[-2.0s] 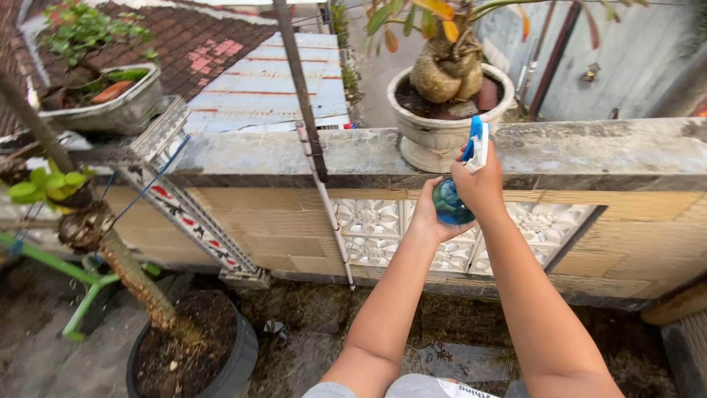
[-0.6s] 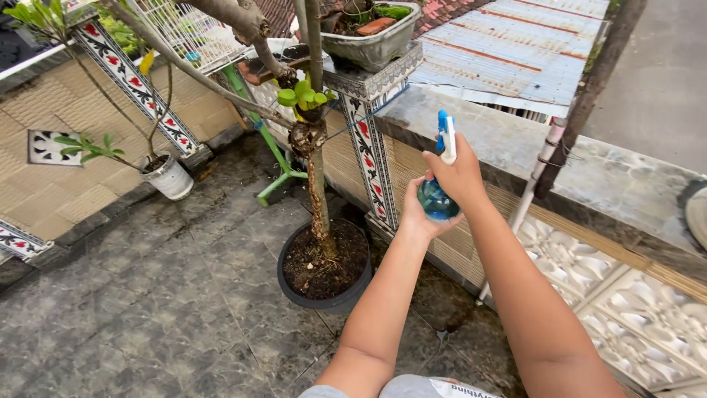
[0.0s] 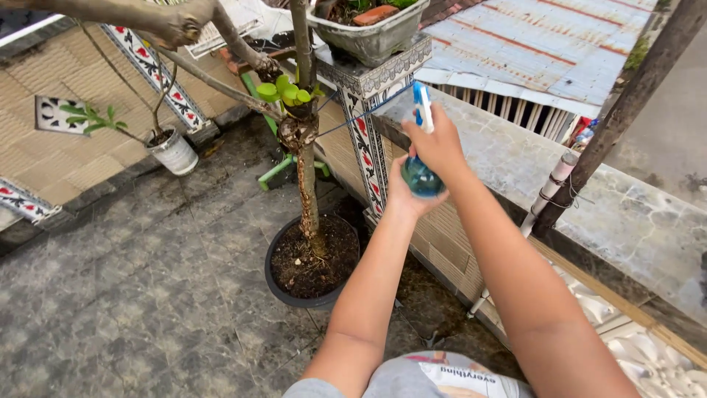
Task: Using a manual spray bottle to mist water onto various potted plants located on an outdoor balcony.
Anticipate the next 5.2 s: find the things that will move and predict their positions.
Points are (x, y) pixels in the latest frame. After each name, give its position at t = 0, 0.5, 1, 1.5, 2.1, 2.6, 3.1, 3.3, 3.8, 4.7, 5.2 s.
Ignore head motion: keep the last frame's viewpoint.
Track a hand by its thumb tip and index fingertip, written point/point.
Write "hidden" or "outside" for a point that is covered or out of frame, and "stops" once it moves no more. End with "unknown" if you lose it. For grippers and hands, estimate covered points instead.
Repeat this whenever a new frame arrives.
blue spray bottle with white trigger head: (421, 172) (432, 133) (417, 95) (429, 69) (426, 73) (431, 80) (431, 81) (426, 84) (416, 88) (432, 86) (431, 86)
left hand: (411, 156)/(429, 160) (417, 119)/(433, 125) (407, 78)/(422, 86) (415, 53)/(434, 64) (416, 59)/(430, 72) (420, 63)/(436, 75) (421, 69)/(437, 79) (417, 71)/(433, 81) (409, 75)/(425, 85) (422, 75)/(437, 86) (420, 73)/(434, 83)
right hand: (402, 125)/(412, 119) (414, 80)/(419, 80) (403, 46)/(406, 43) (412, 17)/(418, 12) (414, 20)/(434, 9) (429, 25)/(432, 39) (417, 26)/(428, 39) (417, 29)/(422, 44) (400, 36)/(412, 46) (430, 28)/(435, 41) (431, 33)/(435, 36)

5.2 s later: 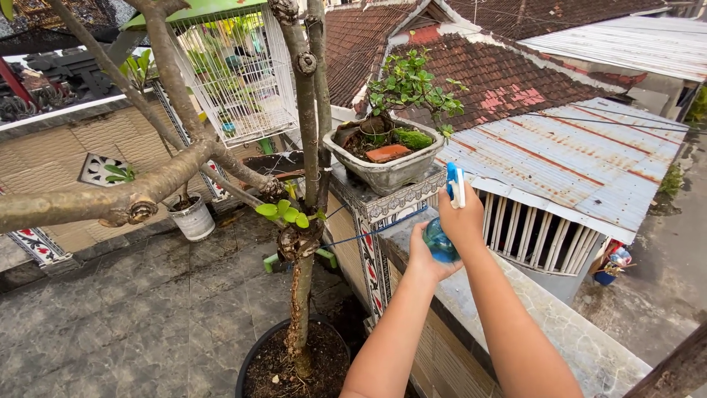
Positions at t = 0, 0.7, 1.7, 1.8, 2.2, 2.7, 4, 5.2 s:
right hand: (443, 189)/(448, 189) (448, 190)/(449, 190) (435, 189)/(440, 188) (438, 189)/(442, 188) (439, 191)/(440, 192) (437, 191)/(442, 196) (428, 193)/(436, 199) (424, 193)/(436, 197)

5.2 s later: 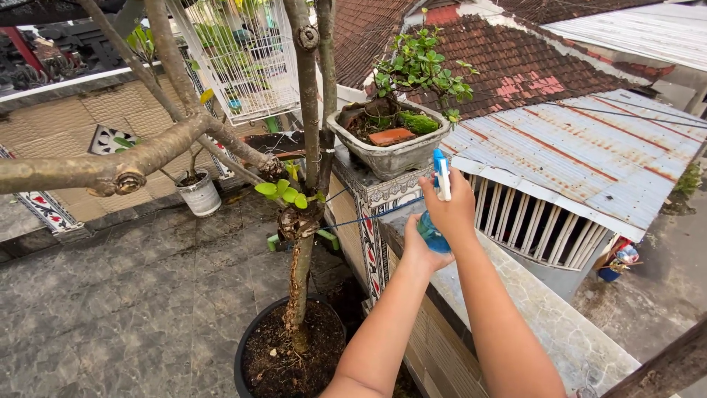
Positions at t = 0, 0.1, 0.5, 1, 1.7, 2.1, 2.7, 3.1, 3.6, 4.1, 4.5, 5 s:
left hand: (426, 214)/(434, 224) (426, 213)/(435, 224) (426, 213)/(436, 225) (426, 213)/(436, 225) (426, 213)/(437, 225) (425, 212)/(439, 224) (428, 212)/(440, 222) stops
right hand: (422, 178)/(434, 182) (429, 176)/(435, 186) (428, 177)/(435, 183) (420, 181)/(434, 186) (420, 180)/(435, 185) (420, 181)/(435, 186) (420, 181)/(438, 183) (428, 178)/(443, 181) (436, 175)/(448, 184) (438, 180)/(445, 188) (437, 180)/(446, 189) (432, 177)/(445, 184)

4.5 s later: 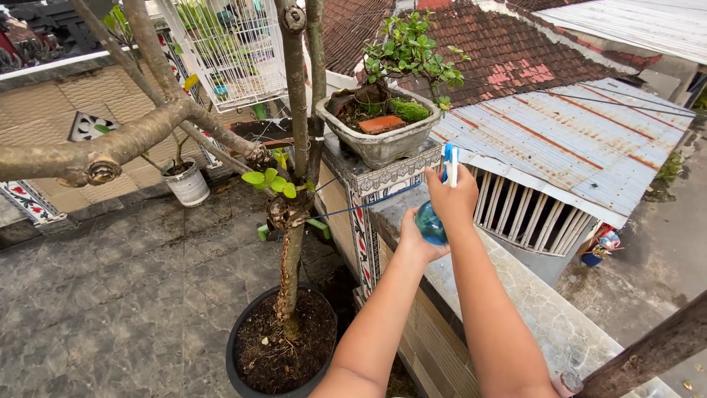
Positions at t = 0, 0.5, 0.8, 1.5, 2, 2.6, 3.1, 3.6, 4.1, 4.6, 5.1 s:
left hand: (424, 205)/(438, 214) (421, 203)/(436, 212) (419, 201)/(433, 208) (416, 207)/(435, 214) (418, 202)/(434, 211) (455, 242)/(431, 189) (456, 238)/(433, 196) (457, 234)/(432, 196) (454, 234)/(431, 197) stops
right hand: (428, 169)/(437, 179) (423, 167)/(436, 174) (422, 168)/(430, 174) (412, 173)/(423, 178) (420, 171)/(428, 178) (424, 163)/(430, 172) (424, 166)/(429, 175) (422, 168)/(430, 178) (415, 167)/(424, 176) (414, 169)/(423, 176) (423, 167)/(428, 177)

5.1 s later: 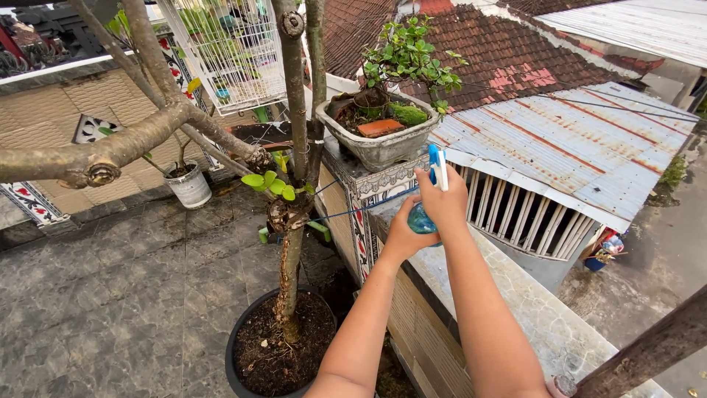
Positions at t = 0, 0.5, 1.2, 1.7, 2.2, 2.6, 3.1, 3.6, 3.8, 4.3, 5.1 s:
blue spray bottle with white trigger head: (422, 216) (420, 217) (419, 216) (421, 217) (421, 221) (422, 222) (416, 225) (412, 227) (411, 224) (414, 220) (417, 219)
right hand: (421, 170)/(426, 180) (418, 170)/(425, 180) (415, 168)/(425, 182) (409, 169)/(423, 182) (408, 175)/(422, 185) (410, 176)/(420, 188) (409, 181)/(416, 193) (393, 185)/(409, 192) (405, 180)/(411, 192) (409, 173)/(421, 185) (408, 175)/(420, 186)

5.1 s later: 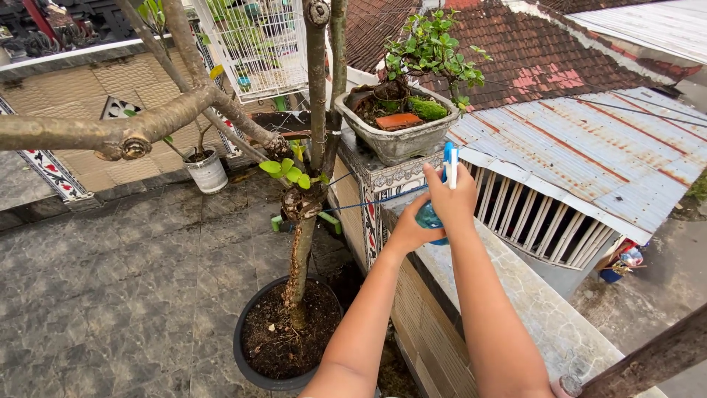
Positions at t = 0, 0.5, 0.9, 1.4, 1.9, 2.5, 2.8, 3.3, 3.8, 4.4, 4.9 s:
right hand: (424, 169)/(436, 181) (412, 175)/(429, 179) (412, 176)/(427, 177) (409, 177)/(426, 177) (420, 177)/(428, 185) (410, 183)/(423, 186) (414, 180)/(424, 189) (414, 175)/(428, 181) (423, 167)/(433, 177) (419, 169)/(431, 177) (429, 169)/(436, 178)

